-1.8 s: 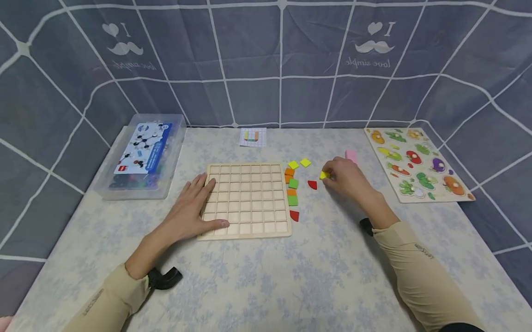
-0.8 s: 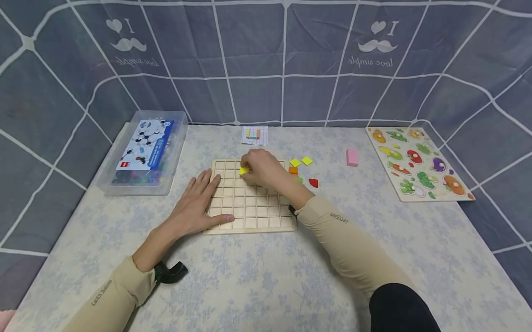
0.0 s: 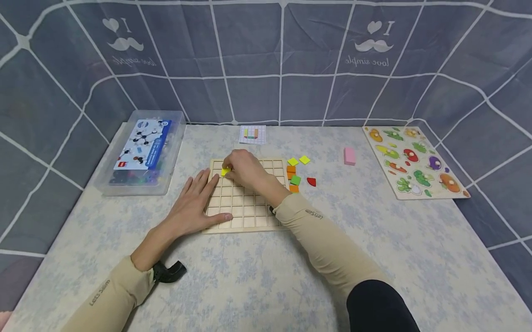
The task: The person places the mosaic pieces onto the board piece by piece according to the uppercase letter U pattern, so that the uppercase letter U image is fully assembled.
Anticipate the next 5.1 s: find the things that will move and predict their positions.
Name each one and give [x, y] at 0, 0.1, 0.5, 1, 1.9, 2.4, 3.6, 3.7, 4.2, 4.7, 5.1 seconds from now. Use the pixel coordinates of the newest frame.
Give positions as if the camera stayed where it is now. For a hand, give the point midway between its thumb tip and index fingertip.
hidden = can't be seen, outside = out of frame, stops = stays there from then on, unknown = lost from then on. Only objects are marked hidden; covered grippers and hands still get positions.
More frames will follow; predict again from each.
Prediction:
yellow square tile: [304, 160] [304, 160] [304, 160] [304, 160] [304, 160] [305, 159] [252, 163] [246, 167] [235, 176] stops
right hand: [222, 173] [221, 173] [223, 173] [234, 164] [298, 151] [302, 161] [248, 163] [242, 168] [232, 176] [233, 176] [259, 161]

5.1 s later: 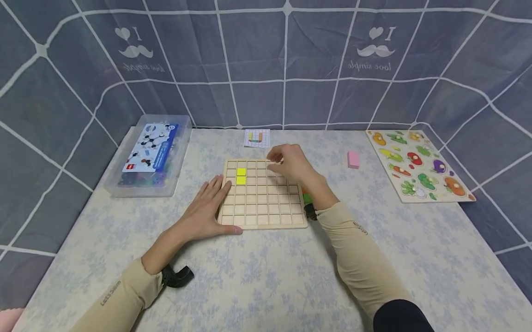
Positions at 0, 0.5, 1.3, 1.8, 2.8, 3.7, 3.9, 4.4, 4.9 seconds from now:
orange square tile: [301, 171] [301, 171] [302, 173] [303, 174] [279, 171] [271, 171] stops
right hand: [264, 164] [294, 159] [301, 169] [299, 173] [277, 168] [269, 169] [268, 170] [293, 156] [300, 166]

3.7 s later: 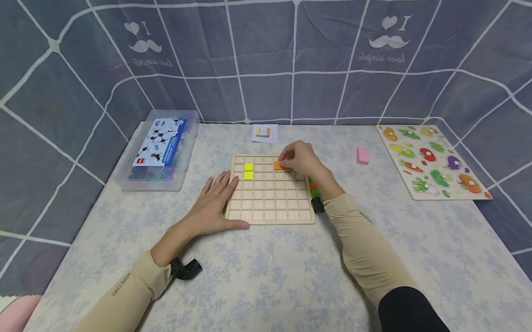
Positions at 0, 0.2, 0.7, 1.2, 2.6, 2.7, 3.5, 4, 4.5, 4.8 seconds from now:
yellow square tile: [309, 160] [309, 160] [309, 160] [311, 161] [264, 174] [259, 177] [249, 183] stops
right hand: [277, 164] [276, 165] [301, 151] [308, 161] [262, 169] [257, 173] [249, 179] [254, 177] [273, 164] [284, 161]

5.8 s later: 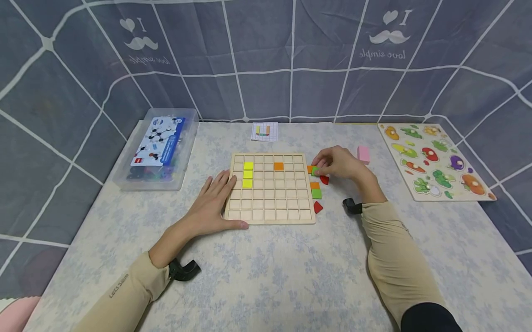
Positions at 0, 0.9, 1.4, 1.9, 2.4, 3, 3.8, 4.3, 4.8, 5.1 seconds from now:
orange square tile: [310, 170] [310, 170] [310, 170] [310, 170] [311, 170] [312, 169] [307, 162] [288, 168] [280, 173] [279, 174]
green square tile: [314, 171] [274, 181] [258, 192] stops
right hand: [312, 171] [272, 177] [256, 190] [255, 189] [286, 161] [309, 169] [305, 162] [286, 166] [277, 170] [276, 172]

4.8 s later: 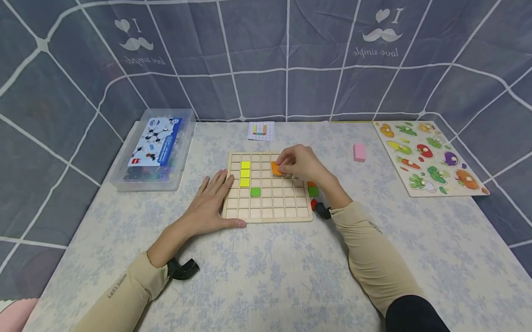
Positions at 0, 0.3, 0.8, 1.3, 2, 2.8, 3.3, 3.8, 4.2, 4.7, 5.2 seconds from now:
red quarter-circle tile: [321, 178] [321, 178] [321, 178] [321, 178] [321, 178] [321, 177] [319, 177] [305, 171] [281, 176] [255, 183] [245, 188]
right hand: [275, 169] [274, 170] [274, 168] [286, 160] [312, 166] [320, 180] [319, 178] [304, 170] [279, 175] [252, 180] [242, 184]

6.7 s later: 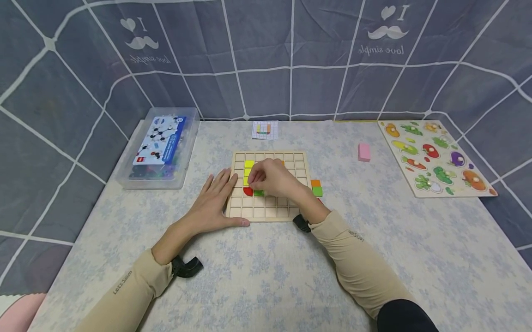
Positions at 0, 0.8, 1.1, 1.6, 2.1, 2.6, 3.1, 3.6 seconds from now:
green square tile: [318, 191] [318, 191] [318, 191] [318, 191] [318, 191] [317, 191] [318, 183] [317, 180]
right hand: [248, 187] [255, 179] [275, 166] [304, 173] [312, 182] [314, 186] [315, 182] [315, 175]

